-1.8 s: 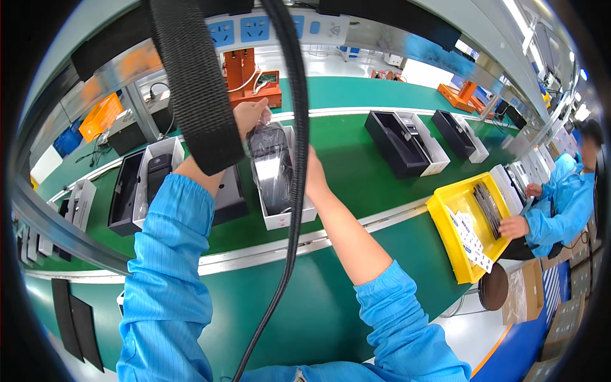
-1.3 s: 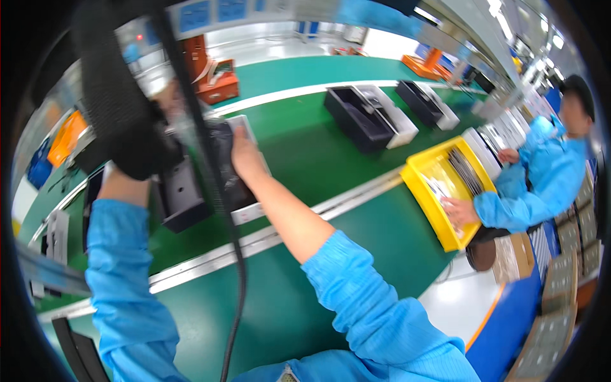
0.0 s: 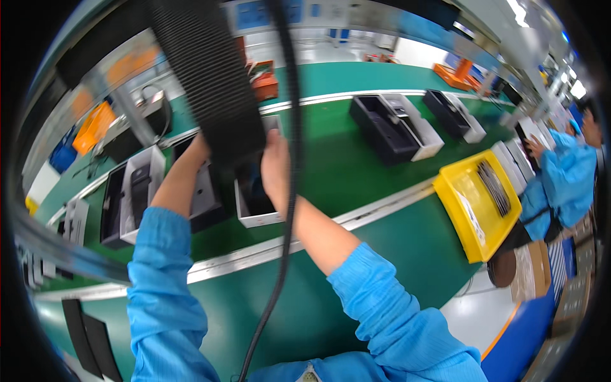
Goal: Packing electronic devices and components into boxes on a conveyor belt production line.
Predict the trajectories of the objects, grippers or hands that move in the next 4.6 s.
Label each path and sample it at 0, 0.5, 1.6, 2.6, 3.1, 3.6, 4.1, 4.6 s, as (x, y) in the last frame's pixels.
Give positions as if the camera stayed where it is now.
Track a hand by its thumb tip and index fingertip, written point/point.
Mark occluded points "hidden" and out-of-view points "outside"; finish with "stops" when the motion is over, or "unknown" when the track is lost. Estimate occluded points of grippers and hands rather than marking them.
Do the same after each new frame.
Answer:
black handheld payment terminal: (256, 178) (237, 167) (230, 168) (210, 178) (220, 183) (213, 185) (211, 189) (202, 192)
left hand: (230, 123)/(232, 112) (249, 156)/(255, 139) (224, 176)/(221, 173) (298, 322)/(301, 312) (304, 318)/(312, 312) (302, 320)/(305, 314) (299, 318)/(309, 314) (297, 318)/(307, 315)
right hand: (273, 128)/(268, 134) (259, 133)/(253, 136) (256, 129)/(258, 132) (227, 127)/(238, 135) (224, 134)/(243, 137) (204, 174)/(231, 137) (199, 177)/(221, 133) (193, 178)/(211, 133)

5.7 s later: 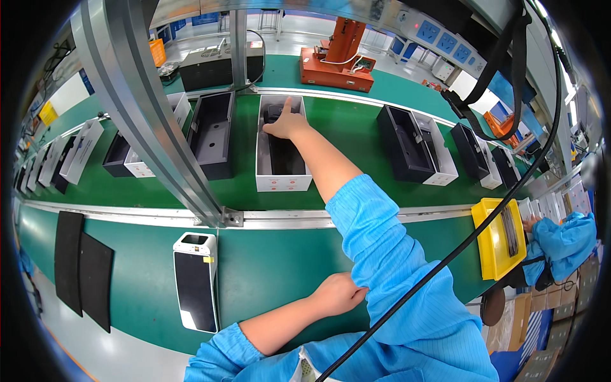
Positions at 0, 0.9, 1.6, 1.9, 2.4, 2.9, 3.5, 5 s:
black handheld payment terminal: (284, 146) (269, 144) (255, 144) (215, 135) stops
left hand: (367, 288)/(365, 284) (359, 289)/(362, 285) (359, 295)/(371, 275) (360, 293)/(369, 279) (367, 287)/(378, 284) (368, 282)/(379, 282) (371, 285)/(382, 286) (372, 285)/(384, 285)
right hand: (265, 129)/(294, 96) (251, 129)/(281, 95) (240, 128)/(270, 94) (235, 131)/(260, 95) (444, 206)/(446, 187) outside/(503, 381) outside outside

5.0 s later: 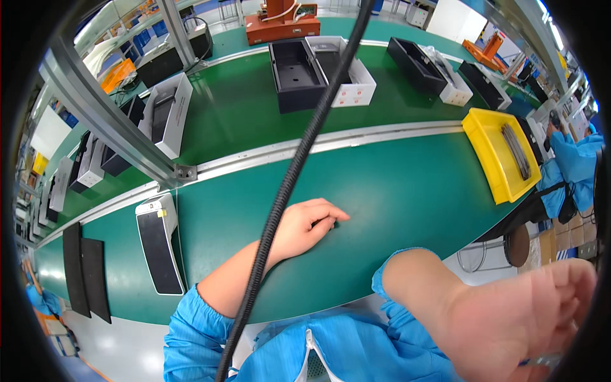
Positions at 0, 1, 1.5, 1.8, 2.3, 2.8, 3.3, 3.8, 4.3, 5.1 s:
left hand: (328, 218)/(345, 216) (336, 222)/(348, 216) (346, 216)/(358, 214) (357, 220)/(367, 217) (346, 215)/(356, 211) (354, 215)/(366, 210) (357, 214)/(368, 207) (348, 219)/(361, 212) (353, 221)/(363, 215) (353, 219)/(365, 213)

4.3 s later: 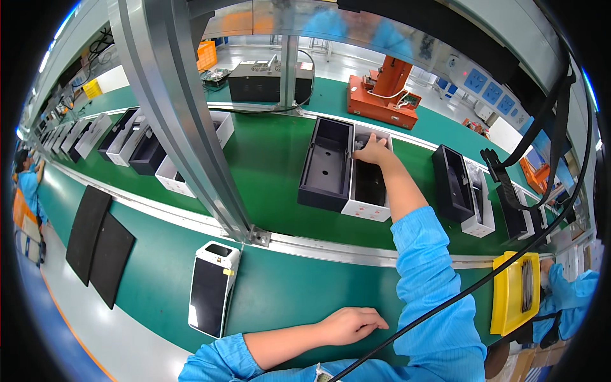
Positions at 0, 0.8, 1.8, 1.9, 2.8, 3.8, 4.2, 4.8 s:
black payment terminal with plastic wrap: (477, 201) (477, 201) (477, 201) (477, 201) (456, 194) (440, 197) (435, 190) (421, 183)
left hand: (374, 326)/(384, 324) (375, 326)/(387, 324) (377, 325)/(385, 323) (378, 325)/(384, 324) (379, 324)/(390, 328) (379, 325)/(391, 326) (404, 334)/(413, 336) (414, 342)/(424, 342)

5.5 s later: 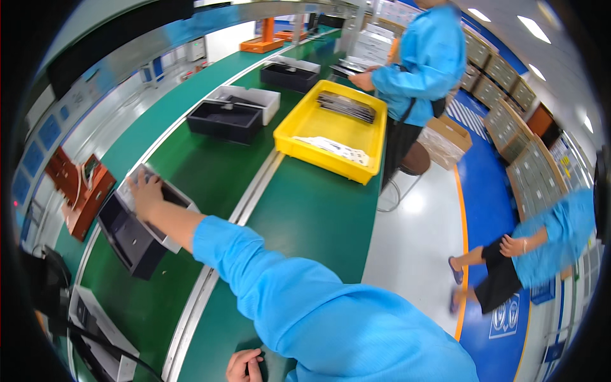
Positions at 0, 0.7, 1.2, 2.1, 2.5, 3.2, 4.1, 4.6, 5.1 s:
black payment terminal with plastic wrap: (162, 210) (172, 193) (171, 188) (163, 197) (162, 205) (155, 222) (119, 258) stops
left hand: (277, 364)/(281, 356) (271, 325)/(273, 319) (264, 314)/(267, 306) (267, 318)/(271, 310) (266, 326)/(271, 317) (280, 335)/(284, 323) (275, 329)/(276, 319) (273, 312)/(277, 303) (280, 307)/(283, 297)
right hand: (143, 208)/(134, 171) (159, 185)/(148, 158) (152, 181)/(142, 157) (146, 189)/(135, 165) (142, 195)/(133, 169) (134, 219)/(124, 183) (196, 264)/(172, 261) (199, 251)/(173, 244) (203, 246)/(174, 234)

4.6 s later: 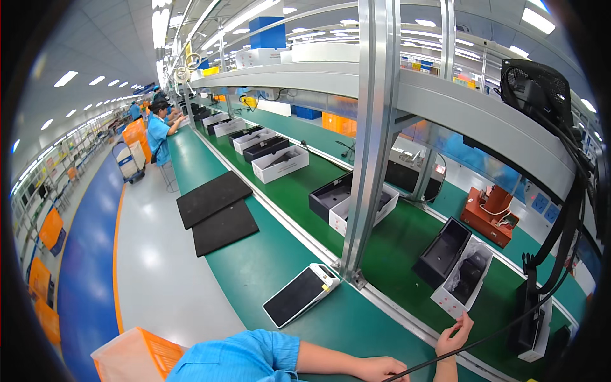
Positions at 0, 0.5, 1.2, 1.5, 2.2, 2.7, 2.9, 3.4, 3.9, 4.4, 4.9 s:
left hand: (413, 377)/(417, 380) (416, 381)/outside outside outside (404, 379)/outside (405, 379)/outside (406, 379)/outside (407, 381)/outside outside outside outside
right hand: (455, 328)/(465, 311) (458, 331)/(471, 311) (456, 333)/(471, 313) (456, 333)/(474, 316) (451, 339)/(478, 304) (452, 340)/(483, 305) (453, 342)/(488, 308) (455, 349)/(502, 320) (473, 353)/(518, 326) (474, 355)/(515, 337) (477, 348)/(520, 328)

